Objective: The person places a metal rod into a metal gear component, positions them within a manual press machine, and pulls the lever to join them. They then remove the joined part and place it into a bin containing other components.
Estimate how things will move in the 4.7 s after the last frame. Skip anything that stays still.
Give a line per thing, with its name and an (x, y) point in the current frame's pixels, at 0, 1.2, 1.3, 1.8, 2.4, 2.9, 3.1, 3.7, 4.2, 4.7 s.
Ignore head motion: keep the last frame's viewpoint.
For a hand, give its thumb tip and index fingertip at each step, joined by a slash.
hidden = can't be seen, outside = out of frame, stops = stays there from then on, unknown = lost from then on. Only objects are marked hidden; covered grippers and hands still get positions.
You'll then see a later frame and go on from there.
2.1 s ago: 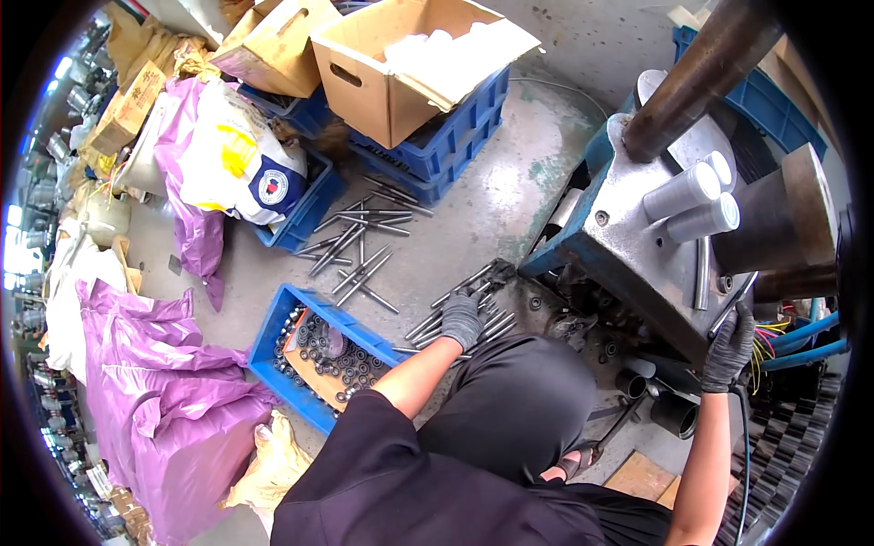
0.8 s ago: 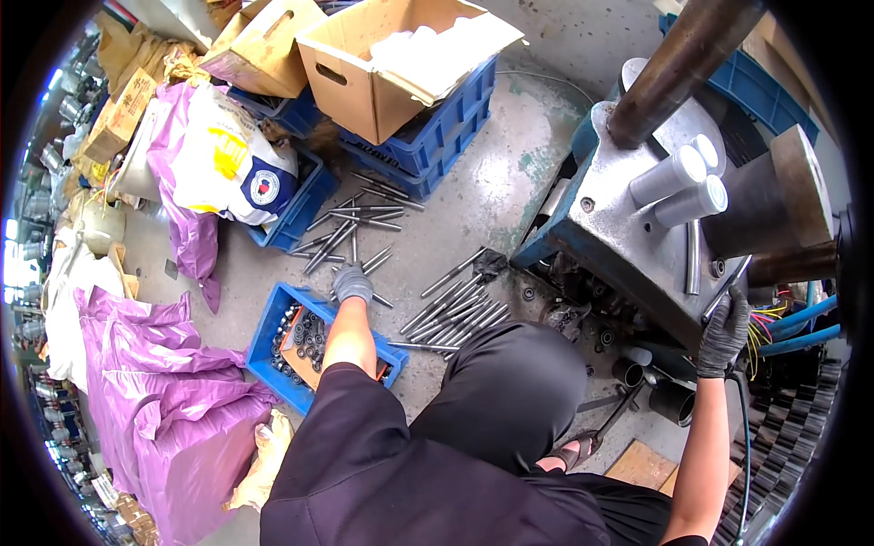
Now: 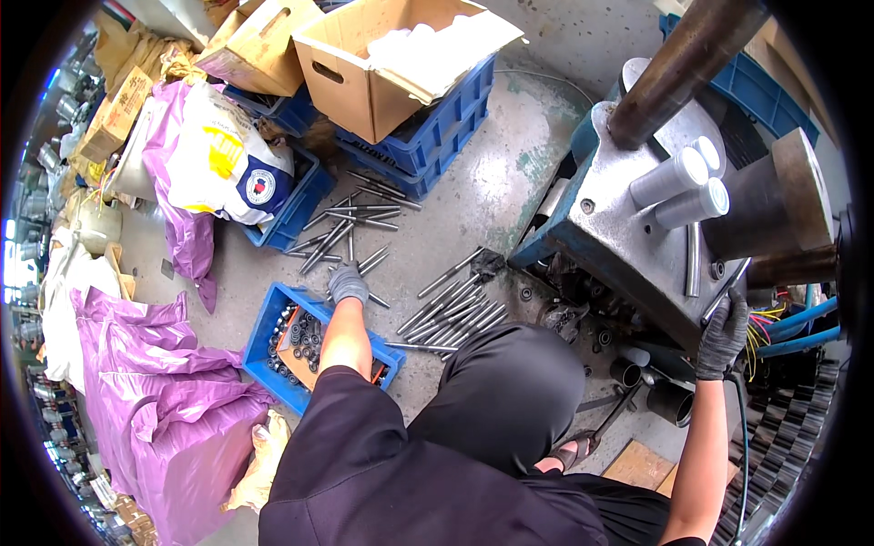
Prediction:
bunch of steel rods: (355, 280) (419, 318) (418, 318) (409, 305) (409, 305) hidden hidden hidden hidden hidden
bunch of steel rods: (325, 243) (325, 243) (325, 243) (326, 242) (388, 262) (424, 273) (415, 274) (415, 274) hidden hidden
bunch of steel rods: (365, 214) (365, 214) (365, 214) (365, 214) (365, 214) (365, 214) (365, 214) (371, 225) (412, 264) (398, 267)
left hand: (353, 276)/(353, 265) (431, 322)/(415, 299) (430, 322)/(416, 299) (330, 249)/(322, 241) (394, 258)/(386, 248) (423, 281)/(419, 274) (403, 257)/(400, 245) (369, 230)/(372, 221) (414, 280)/(406, 270) (365, 255)/(350, 253)

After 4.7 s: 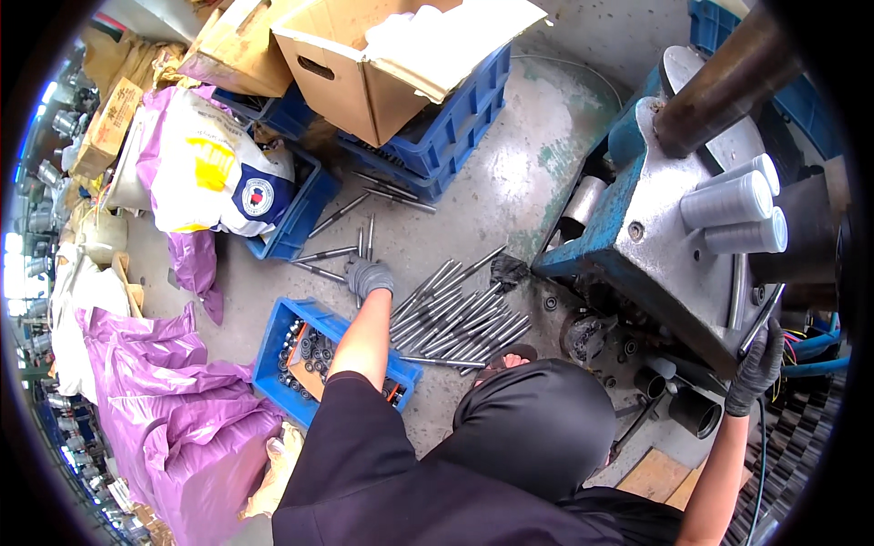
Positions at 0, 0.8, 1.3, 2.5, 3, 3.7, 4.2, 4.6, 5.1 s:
steel rod: (361, 262) (422, 295) (422, 295) (422, 295) (422, 295) (422, 295) (422, 295) (422, 295) hidden
steel rod: (324, 254) (323, 254) (339, 270) (382, 278) hidden hidden hidden hidden hidden
steel rod: (320, 272) (320, 272) (331, 272) (379, 291) hidden hidden hidden hidden hidden
steel rod: (339, 214) (339, 214) (339, 214) (346, 210) (407, 238) hidden hidden hidden hidden
bunch of steel rods: (396, 192) (396, 192) (396, 192) (396, 192) (385, 192) (382, 231) (367, 271) (367, 271) hidden
left hand: (377, 260)/(362, 259) (363, 255)/(349, 243) (347, 268)/(342, 272) (368, 203)/(357, 196) (404, 201)/(391, 183) (423, 225)/(406, 219) (482, 314)/(474, 305) (389, 346)/(389, 340) (447, 245)/(459, 238)
right hand: (763, 334)/(772, 320) (764, 338)/(773, 324) (764, 334)/(772, 320) (764, 343)/(773, 329) (765, 343)/(774, 329) (762, 333)/(771, 320) (761, 310)/(767, 298) (770, 329)/(775, 311) (710, 450)/(713, 435)

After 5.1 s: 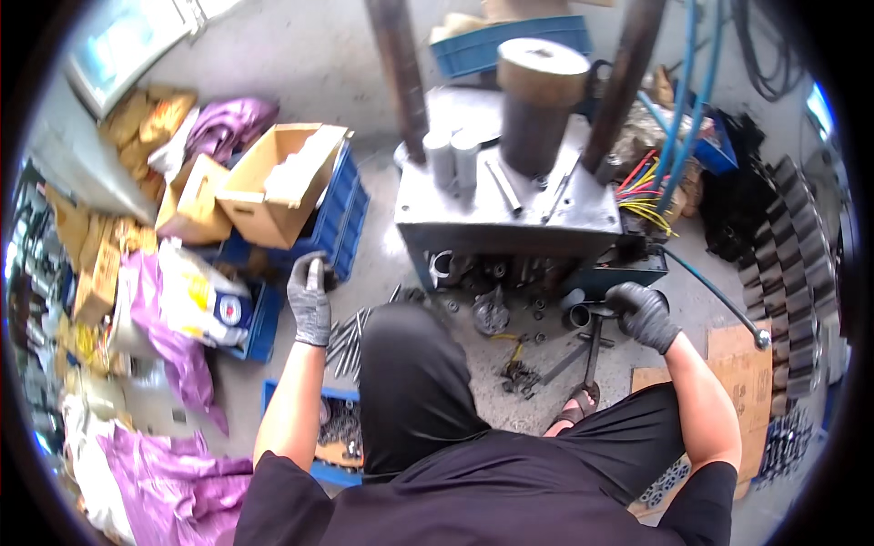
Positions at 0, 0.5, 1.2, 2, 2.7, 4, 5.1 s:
white plastic tube: (466, 161) (466, 161) (466, 161) (466, 161) (466, 161) (466, 161) (576, 283)
left hand: (319, 263)/(326, 260) (544, 220)/(544, 207) (557, 201)/(554, 188) (560, 229)/(553, 213) (557, 240)/(552, 222) (538, 199)/(540, 174) (596, 254)/(594, 245)
right hand: (629, 307)/(611, 293) (613, 379)/(602, 360) (625, 323)/(617, 312) (597, 327)/(606, 330) (614, 330)/(611, 313) (604, 308)/(602, 294) (565, 314)/(563, 291)

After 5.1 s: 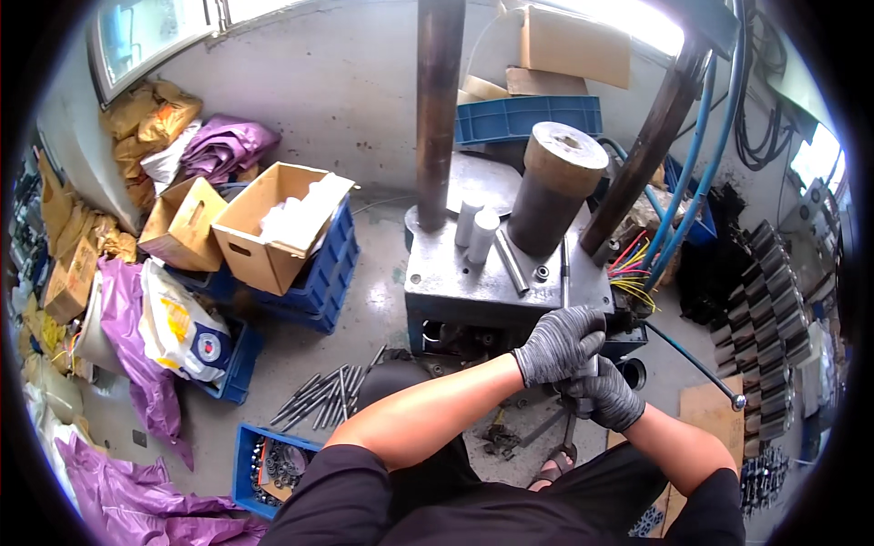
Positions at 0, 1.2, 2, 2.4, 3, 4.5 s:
stepped steel shaft: (565, 273) (565, 273) (565, 273) (565, 273) (565, 273) (576, 310)
white plastic tube: (587, 366) (595, 266) (589, 282) (587, 297) (316, 160) hidden
left hand: (603, 339)/(601, 329) (542, 246)/(559, 260) (570, 256)/(571, 254) (591, 281)/(577, 269) (359, 196)/(397, 196) (572, 340)/(569, 348)
right hand: (570, 390)/(567, 368) (593, 265)/(608, 240) (622, 286)/(625, 265) (614, 292)/(609, 284) (615, 264)/(614, 250) (634, 332)/(634, 320)

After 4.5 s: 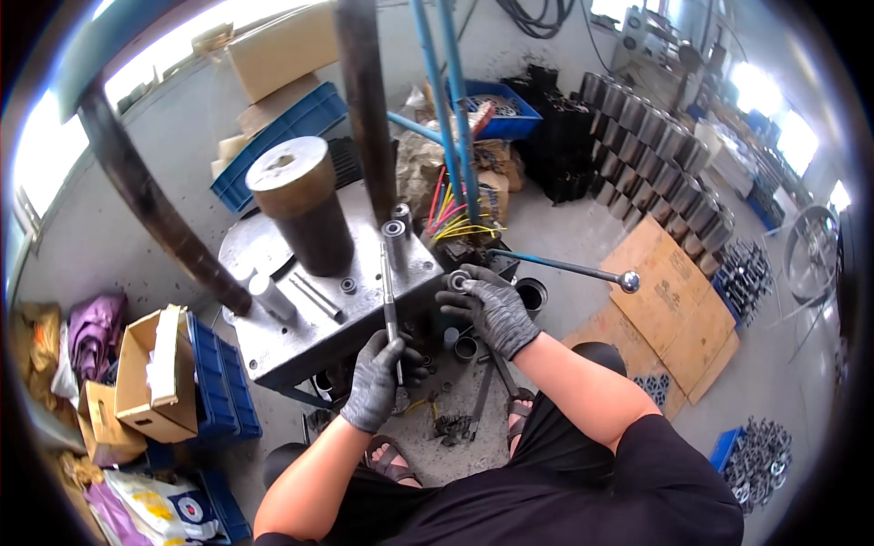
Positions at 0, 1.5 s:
left hand: (401, 335)/(410, 339) (437, 388)/(441, 369)
right hand: (467, 280)/(462, 268) (637, 328)/(634, 333)

